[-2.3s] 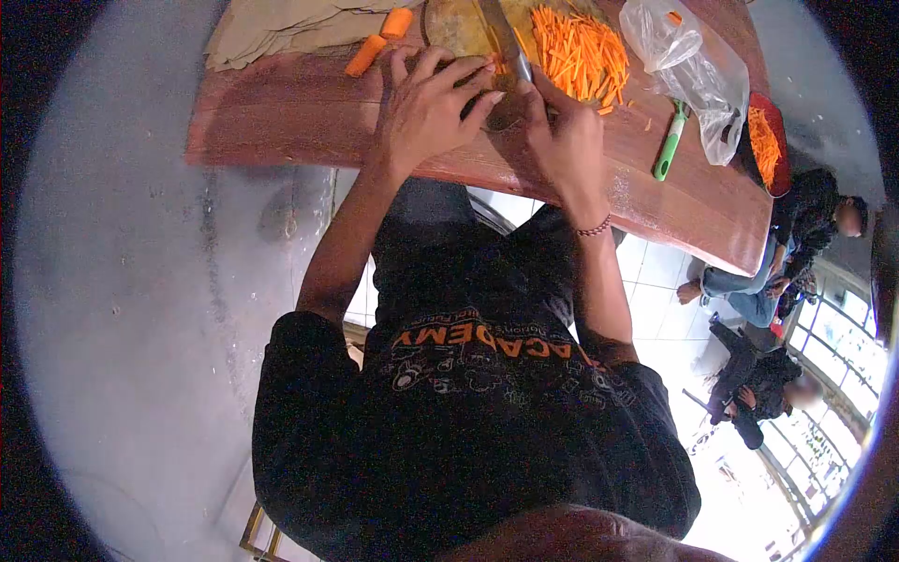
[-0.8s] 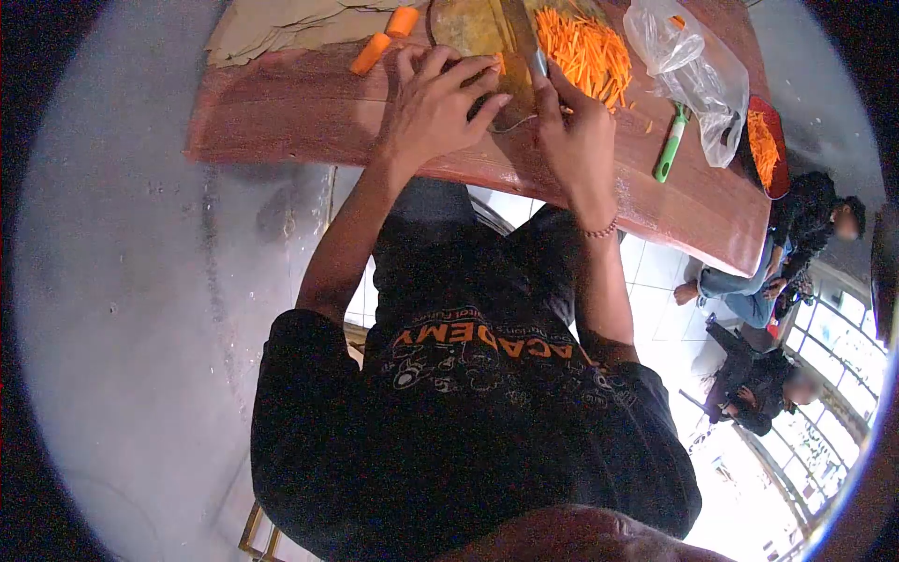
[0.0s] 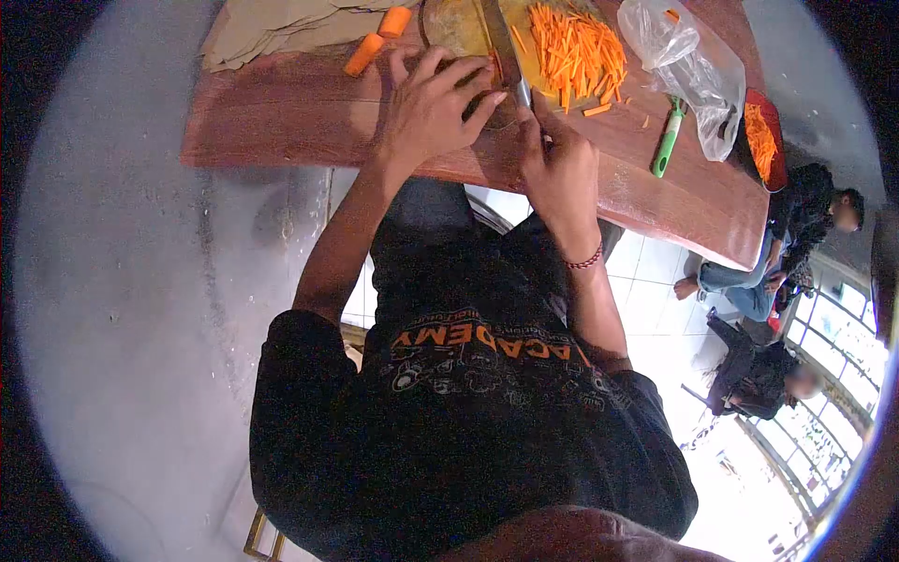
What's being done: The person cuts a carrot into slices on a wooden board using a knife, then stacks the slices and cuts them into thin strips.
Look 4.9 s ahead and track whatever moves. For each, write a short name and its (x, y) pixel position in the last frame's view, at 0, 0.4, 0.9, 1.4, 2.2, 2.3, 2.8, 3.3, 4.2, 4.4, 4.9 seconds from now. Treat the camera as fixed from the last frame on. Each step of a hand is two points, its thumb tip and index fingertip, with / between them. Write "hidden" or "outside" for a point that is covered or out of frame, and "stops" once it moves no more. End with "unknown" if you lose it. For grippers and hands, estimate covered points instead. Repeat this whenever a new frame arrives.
kitchen knife with steel handle: (508, 59) (507, 58) (522, 48) (509, 59) (524, 55) (496, 71) (573, 59) (593, 68) (573, 62) (552, 60) (575, 81)
small stack of thin carrot slices: (496, 66) (496, 66) (494, 61) (491, 60) (493, 67) (493, 67) (582, 63) (619, 77) hidden hidden hidden
left hand: (499, 99)/(486, 83) (497, 100)/(489, 82) (495, 100)/(489, 75) (496, 98)/(487, 76) (476, 76)/(474, 59) (445, 61)/(445, 48) (494, 85)/(497, 59) (571, 92)/(556, 29) (587, 73)/(598, 42) (569, 108)/(575, 73) outside
right hand: (528, 116)/(533, 98) (523, 111)/(529, 91) (533, 88)/(535, 77) (522, 112)/(531, 94) (543, 105)/(539, 101) (520, 117)/(522, 104) (584, 95)/(584, 78) (589, 108)/(601, 88) (571, 135)/(589, 102) (562, 148)/(582, 116) (580, 144)/(573, 142)

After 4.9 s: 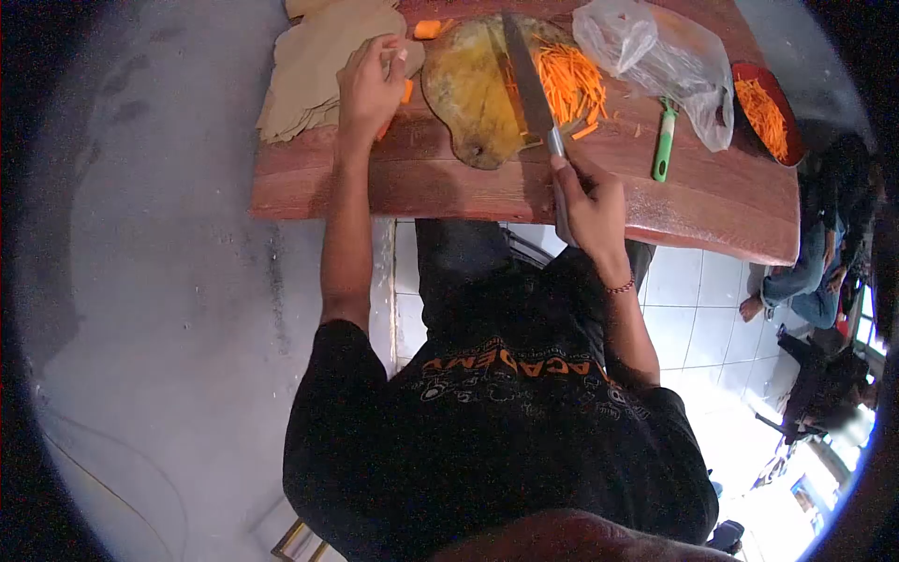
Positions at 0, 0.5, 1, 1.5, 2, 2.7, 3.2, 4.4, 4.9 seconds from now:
kitchen knife with steel handle: (541, 110) (535, 108) (541, 95) (514, 113) (509, 118) (509, 120) (504, 120) (496, 104) (500, 115)
thick peeled carrot chunk: (427, 30) (421, 24) (484, 92) (486, 96) (485, 97) (488, 97) (488, 96) (471, 101) (472, 102)
left hand: (402, 56)/(396, 40) (421, 34)/(415, 11) (495, 109)/(475, 80) (492, 113)/(476, 89) (491, 112)/(475, 93) (489, 112)/(475, 89) (488, 112)/(473, 96) (483, 113)/(470, 79) (477, 114)/(463, 92)
right hand: (557, 164)/(556, 165) (556, 150)/(556, 145) (564, 144)/(566, 134) (537, 161)/(542, 144) (531, 167)/(537, 148) (537, 172)/(544, 162) (529, 177)/(533, 149) (521, 137)/(527, 136) (526, 150)/(532, 140)

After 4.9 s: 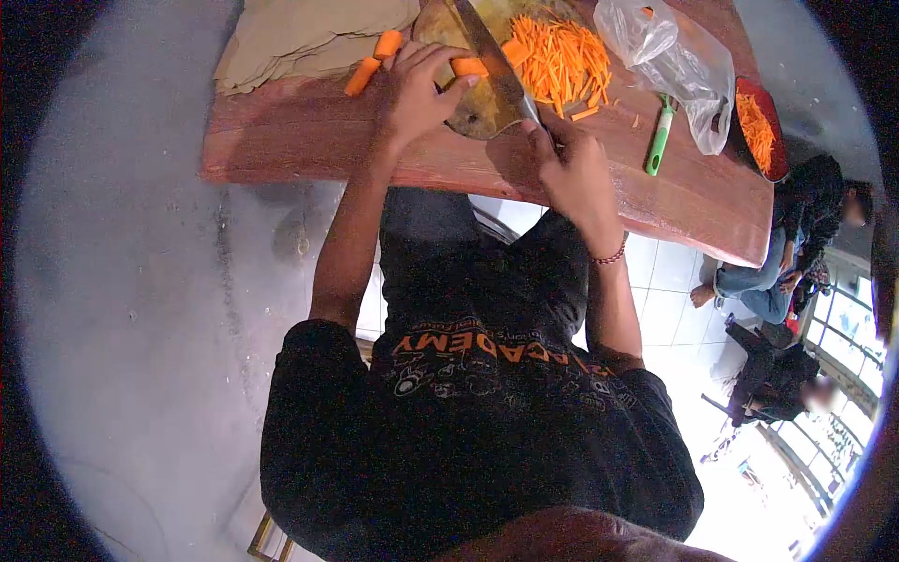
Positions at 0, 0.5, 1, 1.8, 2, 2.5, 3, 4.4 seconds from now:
kitchen knife with steel handle: (508, 84) (509, 87) (503, 65) (490, 77) (493, 61) (490, 73) (498, 55) (491, 72)
right hand: (534, 127)/(537, 116) (532, 126)/(537, 113) (517, 99)/(528, 86) (499, 115)/(506, 99) (507, 98)/(515, 84) (505, 109)/(515, 99) (509, 91)/(520, 84) (508, 107)/(515, 96)

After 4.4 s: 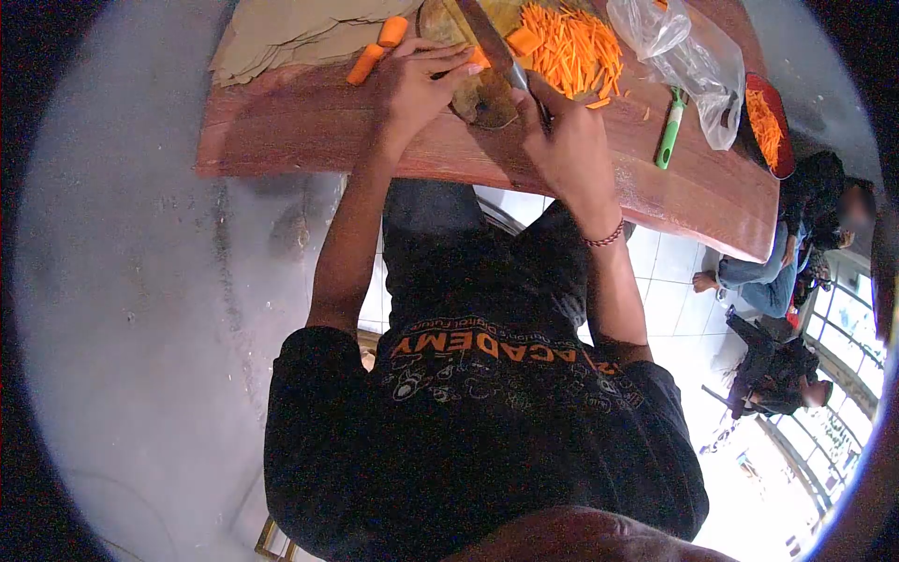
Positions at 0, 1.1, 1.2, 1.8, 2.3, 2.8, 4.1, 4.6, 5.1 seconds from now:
kitchen knife with steel handle: (504, 60) (503, 59) (502, 59) (490, 37) (504, 63) (491, 62) (492, 62) (509, 50) (500, 67)
right hand: (522, 97)/(528, 86) (519, 96)/(528, 91) (520, 96)/(528, 91) (500, 72)/(511, 68) (523, 96)/(527, 87) (506, 96)/(513, 92) (507, 94)/(520, 95) (527, 78)/(532, 76) (519, 100)/(525, 89)

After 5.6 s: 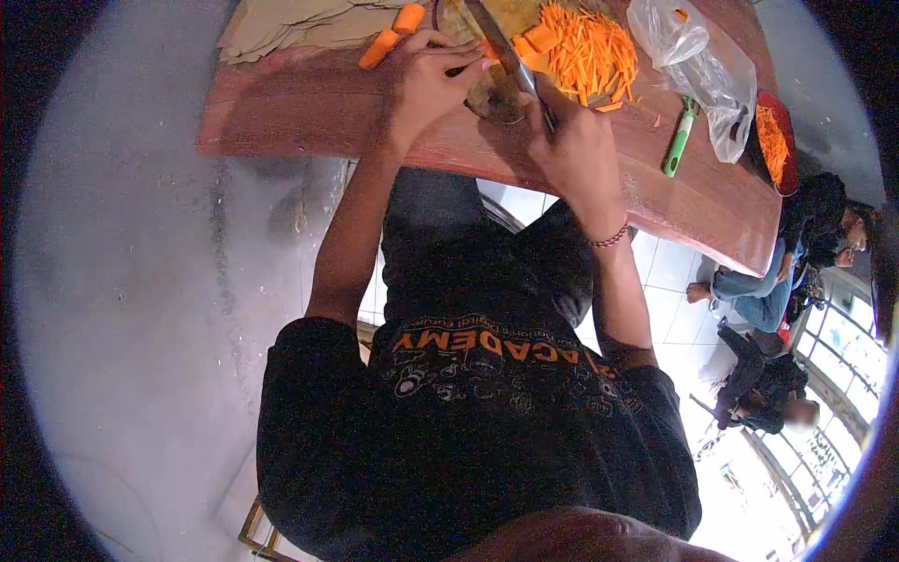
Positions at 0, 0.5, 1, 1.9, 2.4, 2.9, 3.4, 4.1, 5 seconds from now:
kitchen knife with steel handle: (511, 63) (514, 34) (518, 59) (507, 61) (506, 48) (519, 62) (516, 63) (509, 63) (509, 53)
right hand: (527, 96)/(535, 87) (531, 65)/(536, 65) (535, 97)/(541, 80) (517, 106)/(527, 85) (519, 90)/(527, 82) (535, 99)/(541, 84) (530, 103)/(537, 83) (522, 107)/(529, 95) (528, 92)/(533, 91)

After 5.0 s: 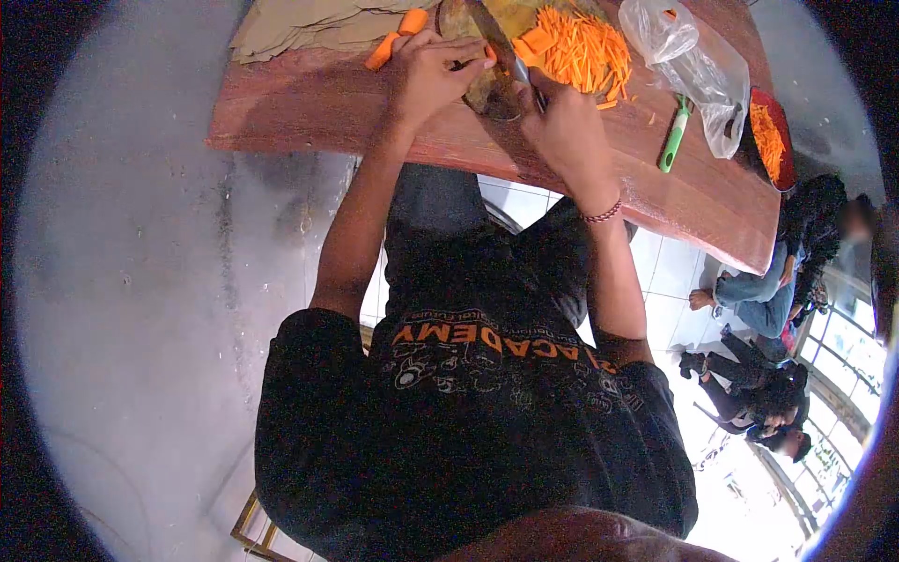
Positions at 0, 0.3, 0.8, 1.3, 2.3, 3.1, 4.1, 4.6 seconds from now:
kitchen knife with steel handle: (506, 53) (514, 66) (516, 42) (522, 60) (528, 68) (511, 49) (512, 58) (518, 61)
left hand: (489, 65)/(479, 46) (488, 65)/(481, 47) (491, 70)/(483, 50) (497, 72)/(496, 56) (481, 58)/(474, 47) (497, 71)/(494, 60) stops
right hand: (523, 89)/(529, 89) (536, 105)/(540, 96) (526, 76)/(534, 72) (538, 94)/(549, 106) (544, 106)/(552, 98) (518, 80)/(529, 84) (516, 92)/(525, 91) (529, 94)/(537, 81)

